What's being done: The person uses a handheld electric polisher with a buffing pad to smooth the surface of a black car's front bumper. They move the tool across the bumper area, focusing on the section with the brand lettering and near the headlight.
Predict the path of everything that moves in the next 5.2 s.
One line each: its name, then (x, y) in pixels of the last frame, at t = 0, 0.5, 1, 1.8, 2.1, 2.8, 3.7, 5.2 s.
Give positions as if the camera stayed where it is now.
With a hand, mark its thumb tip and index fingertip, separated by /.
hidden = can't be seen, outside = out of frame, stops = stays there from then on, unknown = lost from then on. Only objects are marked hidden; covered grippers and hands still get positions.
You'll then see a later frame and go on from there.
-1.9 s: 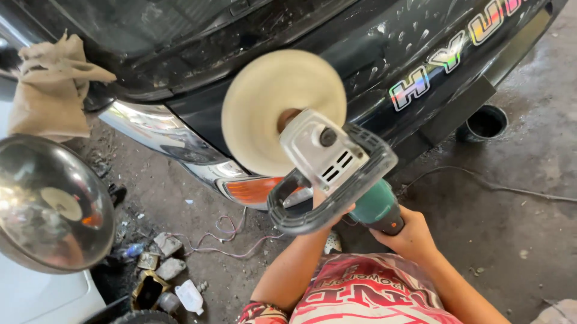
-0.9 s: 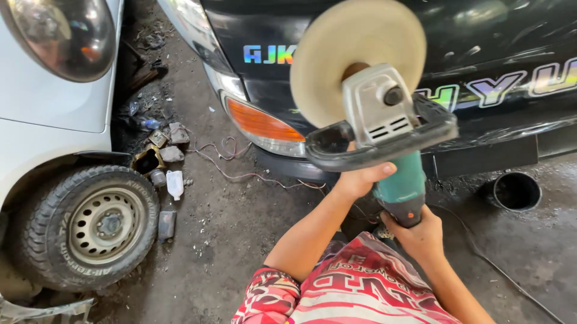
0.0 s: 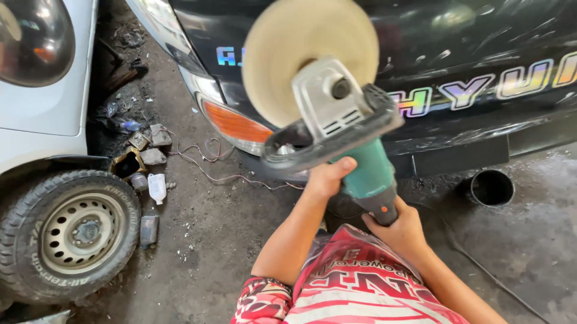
green electric polisher with buffing pad: (330, 103) (439, 108) (323, 131) (408, 131) (367, 148) (341, 151) (369, 134) (257, 116)
left hand: (348, 159)/(353, 134) (461, 171)/(434, 124) (351, 180)/(353, 150) (419, 194)/(418, 164) (389, 197)/(389, 164) (357, 197)/(360, 161) (385, 179)/(378, 147) (280, 163)/(299, 126)
right hand: (365, 218)/(373, 202) (456, 215)/(430, 211) (380, 210)/(373, 203) (415, 219)/(426, 212) (409, 221)/(419, 208) (399, 217)/(409, 202) (392, 211)/(402, 199) (328, 204)/(339, 184)

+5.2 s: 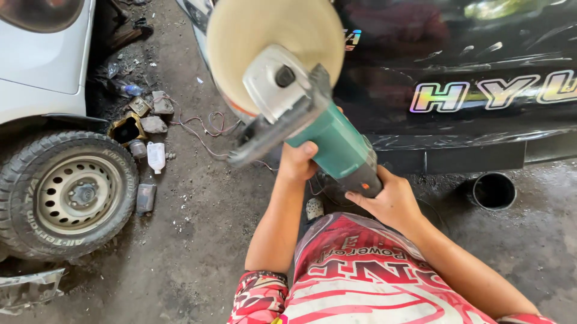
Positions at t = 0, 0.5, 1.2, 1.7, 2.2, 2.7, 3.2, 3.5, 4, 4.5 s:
green electric polisher with buffing pad: (287, 95) (436, 125) (406, 119) (486, 124) (332, 117) (435, 124) (350, 129) (411, 130) (422, 130) (363, 126)
left hand: (313, 149)/(332, 110) (429, 170)/(422, 133) (415, 159)/(406, 140) (479, 169)/(479, 139) (367, 160)/(358, 130) (457, 181)/(455, 127) (378, 178)/(365, 141) (448, 185)/(426, 121) (450, 189)/(437, 124) (394, 170)/(384, 134)
right hand: (350, 196)/(363, 175) (401, 207)/(408, 200) (408, 207)/(412, 198) (422, 213)/(427, 206) (367, 200)/(370, 188) (355, 189)/(351, 177) (335, 185)/(336, 163) (355, 176)/(358, 157) (365, 187)/(373, 163) (372, 197)/(373, 187)

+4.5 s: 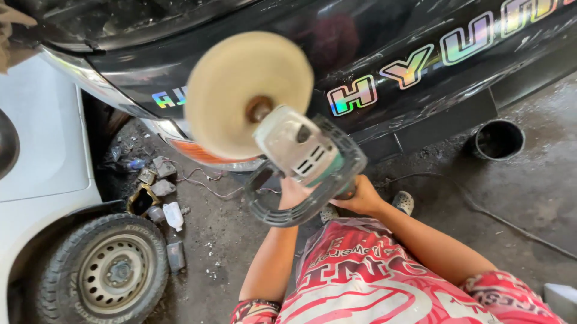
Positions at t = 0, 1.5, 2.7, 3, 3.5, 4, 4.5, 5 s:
green electric polisher with buffing pad: (294, 144) (392, 105) (438, 59) (388, 71) (255, 119) (392, 87) (478, 58) (418, 96)
left hand: (328, 176)/(308, 147) (392, 163)/(379, 131) (459, 132)/(448, 103) (408, 143)/(401, 103) (279, 172)/(298, 124) (408, 132)/(402, 105) (514, 125)/(478, 87) (459, 127)/(444, 107)
right hand: (333, 203)/(332, 193) (385, 210)/(392, 204) (428, 210)/(442, 204) (413, 211)/(429, 200) (348, 214)/(361, 186) (408, 202)/(417, 188) (461, 186)/(471, 177) (456, 182)/(459, 167)

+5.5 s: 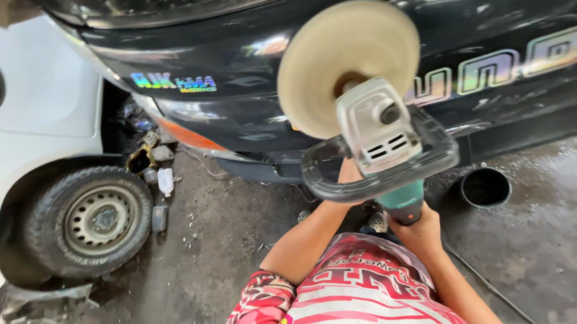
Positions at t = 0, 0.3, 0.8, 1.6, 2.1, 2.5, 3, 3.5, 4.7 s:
green electric polisher with buffing pad: (377, 124) (285, 142) (372, 129) (259, 135) (317, 136) (307, 127) (191, 138) (320, 127) (401, 116)
left hand: (391, 168)/(389, 148) (320, 188)/(322, 143) (389, 184)/(387, 154) (268, 189)/(265, 153) (296, 182)/(304, 165) (284, 198)/(297, 171) (189, 184)/(219, 145) (324, 185)/(326, 147) (419, 161)/(409, 135)
right hand: (387, 213)/(398, 202) (366, 209)/(373, 191) (387, 220)/(401, 208) (307, 208)/(318, 193) (318, 229)/(328, 223) (309, 230)/(319, 227) (266, 226)/(281, 198) (340, 218)/(351, 205) (407, 219)/(416, 209)

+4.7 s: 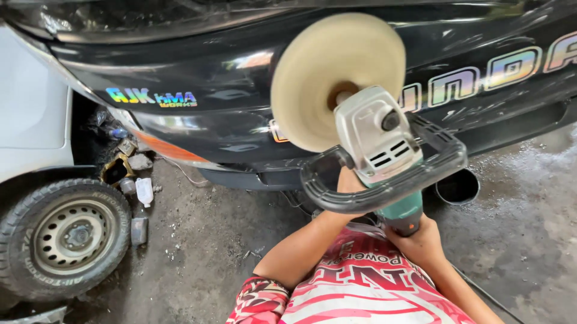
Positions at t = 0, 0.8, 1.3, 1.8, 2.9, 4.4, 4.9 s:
green electric polisher with buffing pad: (376, 131) (411, 125) (417, 131) (381, 143) (240, 155) (255, 169) (240, 174)
left hand: (393, 176)/(384, 151) (428, 169)/(425, 146) (435, 176)/(429, 158) (406, 179)/(395, 156) (271, 208)/(264, 154) (249, 205)/(248, 166) (246, 211)/(238, 168)
right hand: (386, 227)/(394, 217) (404, 229)/(412, 219) (409, 232)/(418, 223) (389, 224)/(393, 213) (277, 228)/(290, 176) (238, 213)/(268, 166) (230, 222)/(251, 169)

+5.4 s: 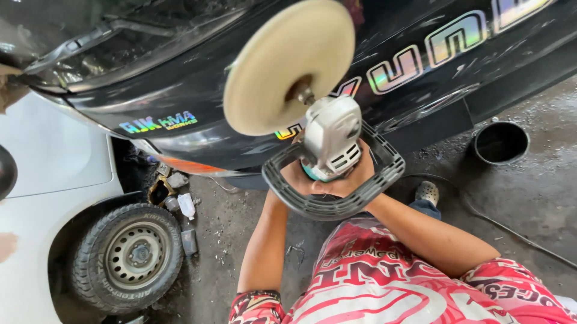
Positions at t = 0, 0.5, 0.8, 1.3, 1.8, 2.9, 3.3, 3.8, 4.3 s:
green electric polisher with buffing pad: (331, 133) (325, 141) (377, 119) (335, 142) (427, 101) (426, 102) (332, 141) (270, 159) (356, 134)
left hand: (329, 183)/(315, 130) (333, 195)/(300, 135) (368, 180)/(346, 114) (352, 191)/(314, 138) (416, 165)/(393, 105) (409, 160)/(400, 106) (351, 187)/(315, 136) (323, 185)/(305, 150) (372, 175)/(356, 142)
right hand: (321, 187)/(347, 135) (320, 198)/(329, 143) (356, 178)/(364, 122) (336, 199)/(346, 141) (420, 166)/(408, 105) (399, 156)/(407, 114) (336, 193)/(352, 137) (301, 199)/(296, 148) (470, 255)/(467, 243)

